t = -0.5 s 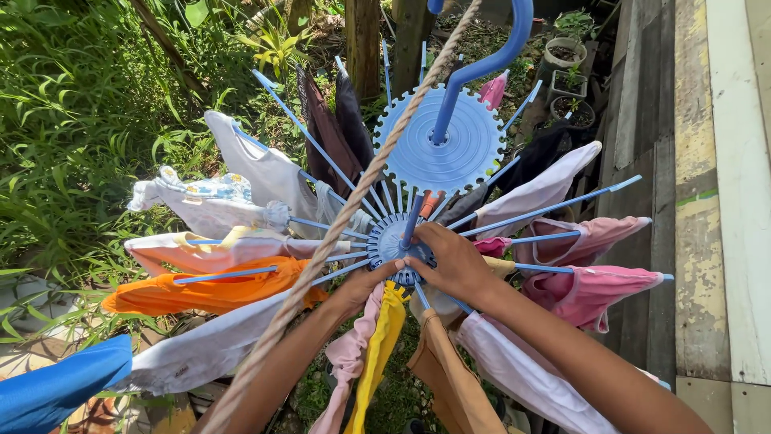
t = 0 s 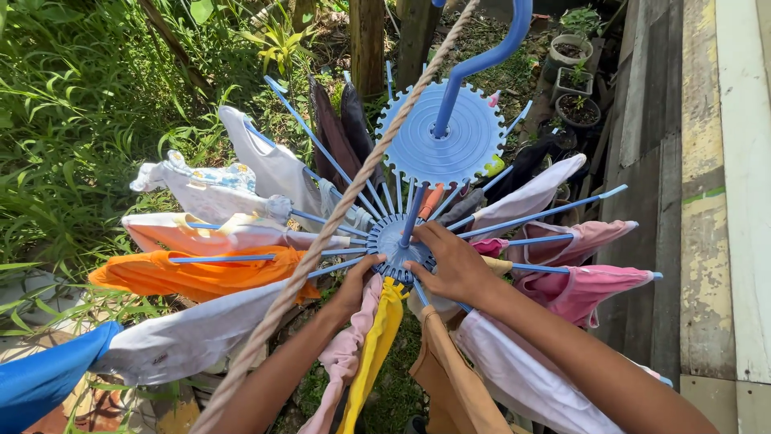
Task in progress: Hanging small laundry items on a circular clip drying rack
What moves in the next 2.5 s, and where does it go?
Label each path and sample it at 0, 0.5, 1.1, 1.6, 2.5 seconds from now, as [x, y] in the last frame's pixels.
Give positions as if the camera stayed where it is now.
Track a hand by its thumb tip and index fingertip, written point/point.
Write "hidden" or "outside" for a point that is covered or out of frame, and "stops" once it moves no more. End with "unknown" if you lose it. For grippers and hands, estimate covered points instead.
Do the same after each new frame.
left hand: [397, 243]/[387, 281] [385, 270]/[385, 259] [381, 271]/[381, 253] [365, 272]/[372, 260] [370, 268]/[379, 259]
right hand: [410, 264]/[409, 241] [413, 264]/[415, 234] [430, 280]/[426, 252] [428, 285]/[425, 257] [425, 289]/[409, 273]

